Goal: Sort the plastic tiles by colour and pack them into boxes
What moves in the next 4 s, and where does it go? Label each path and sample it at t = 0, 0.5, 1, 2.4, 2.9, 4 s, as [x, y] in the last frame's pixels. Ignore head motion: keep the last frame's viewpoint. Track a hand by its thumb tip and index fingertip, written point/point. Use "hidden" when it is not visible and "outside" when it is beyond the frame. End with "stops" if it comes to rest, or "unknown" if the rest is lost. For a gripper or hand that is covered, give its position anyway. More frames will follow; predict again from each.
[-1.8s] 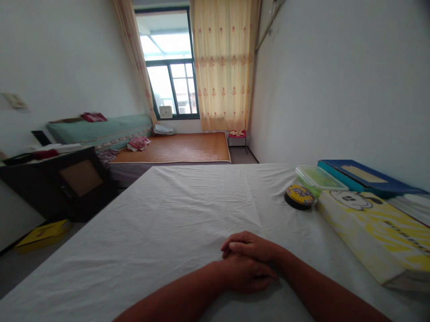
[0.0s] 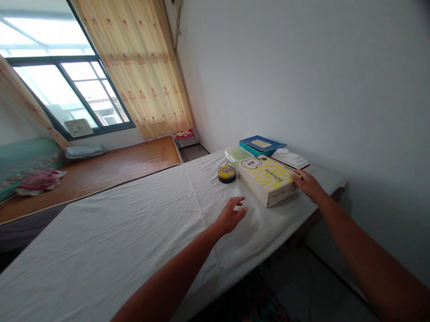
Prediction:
yellow and white shoebox: [267, 178] [262, 179] [248, 192] hidden [52, 231] [52, 231]
round black tin with yellow lid: [227, 174] [227, 174] [227, 174] [227, 174] [227, 174] [103, 255]
right hand: [290, 175]/[290, 172] [283, 173]/[276, 178] [271, 199]/[265, 186] [186, 242]/[178, 241] [198, 214]/[193, 203] [120, 266]/[111, 234]

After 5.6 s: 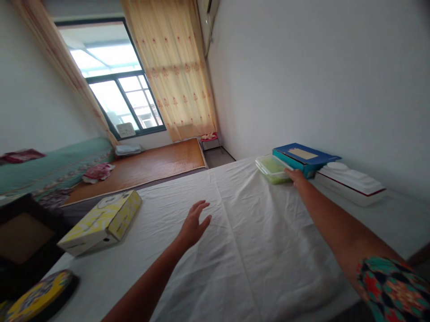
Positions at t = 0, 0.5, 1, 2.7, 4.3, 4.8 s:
clear plastic container of green pieces: hidden [268, 179] [265, 181] [81, 291] stops
blue shoebox: [302, 158] [302, 158] [302, 158] [302, 158] [281, 163] [223, 168]
left hand: [209, 216]/[210, 205] [252, 188]/[249, 186] unknown

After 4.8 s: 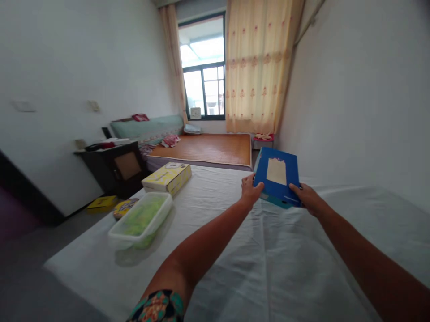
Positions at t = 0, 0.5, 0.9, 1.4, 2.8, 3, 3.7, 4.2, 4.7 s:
blue shoebox: [277, 176] [192, 181] stops
white box with red trim: outside outside outside outside [222, 217] [200, 213] [185, 219] [175, 220] [175, 218]
left hand: [260, 184]/[254, 175] [180, 187]/[177, 177] [162, 233]/[172, 233] [253, 249]/[265, 248] [221, 303]/[234, 292] [188, 278]/[198, 268] [172, 261]/[167, 235] [163, 260]/[170, 240] [261, 294]/[263, 289]
right hand: [287, 185]/[287, 186] [201, 183]/[206, 181] [214, 199]/[217, 193] outside [230, 241]/[232, 207] [202, 235]/[209, 205] [187, 224]/[187, 224] [194, 228]/[196, 224] [235, 242]/[228, 245]

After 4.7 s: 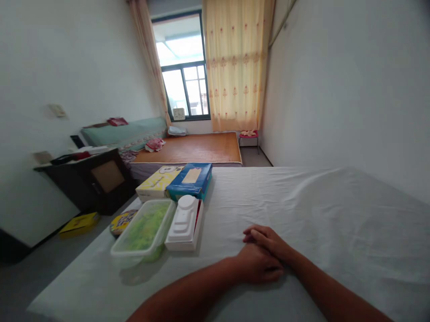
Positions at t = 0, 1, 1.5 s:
left hand: [281, 278]/[281, 274] [277, 269]/[280, 269] [276, 265]/[265, 267]

